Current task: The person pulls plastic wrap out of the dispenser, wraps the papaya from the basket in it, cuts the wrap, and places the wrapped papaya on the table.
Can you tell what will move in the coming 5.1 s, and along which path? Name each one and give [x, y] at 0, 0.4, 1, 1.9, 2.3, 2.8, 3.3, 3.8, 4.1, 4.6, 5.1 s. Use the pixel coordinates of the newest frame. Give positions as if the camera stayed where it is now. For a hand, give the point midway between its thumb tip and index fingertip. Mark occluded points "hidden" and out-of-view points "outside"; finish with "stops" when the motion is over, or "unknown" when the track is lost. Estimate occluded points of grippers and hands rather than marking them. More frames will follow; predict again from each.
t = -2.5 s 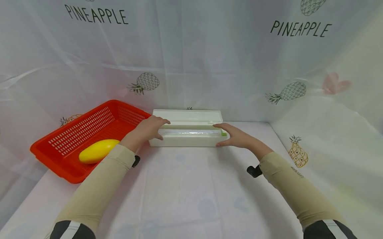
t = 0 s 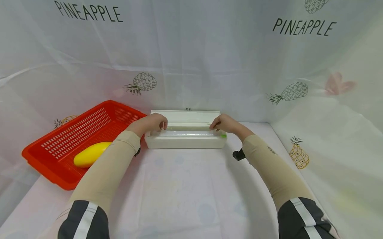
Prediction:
clear plastic wrap sheet: [188, 132] [188, 131] [188, 128] [188, 123] [189, 121] [189, 117] [189, 113] [190, 108] [189, 105] stops
right hand: [214, 129] [215, 126] [216, 121] [219, 114] [221, 112] [222, 107] [222, 99] [224, 92] [226, 87] [228, 78] [234, 78]

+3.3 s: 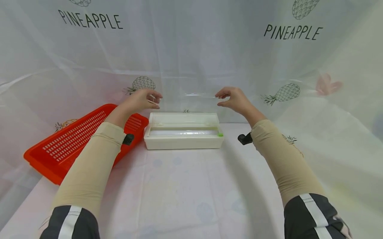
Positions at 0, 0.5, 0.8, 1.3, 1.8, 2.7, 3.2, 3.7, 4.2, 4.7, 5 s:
clear plastic wrap sheet: [187, 114] [187, 110] [187, 107] [188, 103] [188, 104] [187, 127] [186, 146] [182, 172] [182, 182] stops
left hand: [160, 102] [159, 95] [159, 91] [158, 83] [155, 85] [145, 134] [136, 165] [132, 207] [134, 226] [138, 231] [140, 232]
right hand: [218, 101] [220, 94] [221, 88] [223, 81] [228, 80] [242, 118] [247, 154] [240, 194] [231, 216] [227, 222] [225, 223]

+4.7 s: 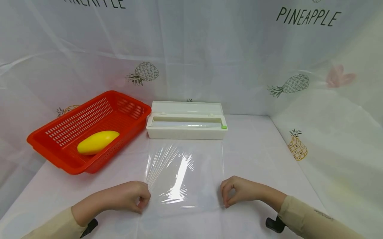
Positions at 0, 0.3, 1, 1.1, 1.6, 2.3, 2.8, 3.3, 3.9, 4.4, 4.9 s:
yellow papaya: [98, 142] [98, 142] [98, 142] [98, 142] [98, 142] [98, 143] [98, 141] [125, 113] [173, 126] [182, 127] [184, 138]
left hand: [141, 216] [142, 216] [139, 207] [138, 198] [115, 151] [106, 141] [107, 138] [126, 113] [171, 126] [179, 124] [177, 138]
right hand: [227, 211] [225, 211] [223, 207] [221, 200] [209, 169] [194, 167] [192, 165] [186, 142] [186, 140] [192, 140] [197, 146]

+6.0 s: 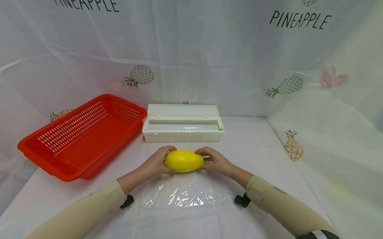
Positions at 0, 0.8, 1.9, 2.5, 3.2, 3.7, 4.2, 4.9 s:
yellow papaya: [184, 161] [183, 166] [183, 166] [183, 166] [182, 155] [184, 153] stops
clear plastic wrap sheet: [183, 175] [183, 175] [183, 173] [182, 165] [183, 151] stops
left hand: [176, 162] [156, 205] [143, 212] [140, 199] [143, 166] [148, 148] [154, 139] [158, 139]
right hand: [198, 162] [219, 201] [224, 205] [227, 188] [226, 162] [224, 148] [219, 140] [212, 142]

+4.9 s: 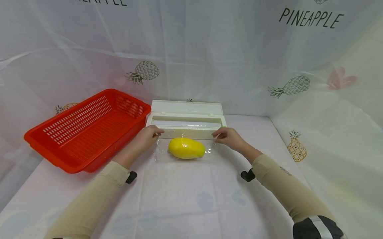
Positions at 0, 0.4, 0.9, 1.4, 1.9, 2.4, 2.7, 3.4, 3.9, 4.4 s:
left hand: [161, 135] [163, 143] [164, 147] [167, 148] [167, 150] [166, 150] [163, 148] [179, 148] [183, 148] [186, 147]
right hand: [215, 140] [214, 146] [212, 154] [215, 156] [207, 146] [184, 148] [183, 149] [183, 149] [190, 145] [194, 148]

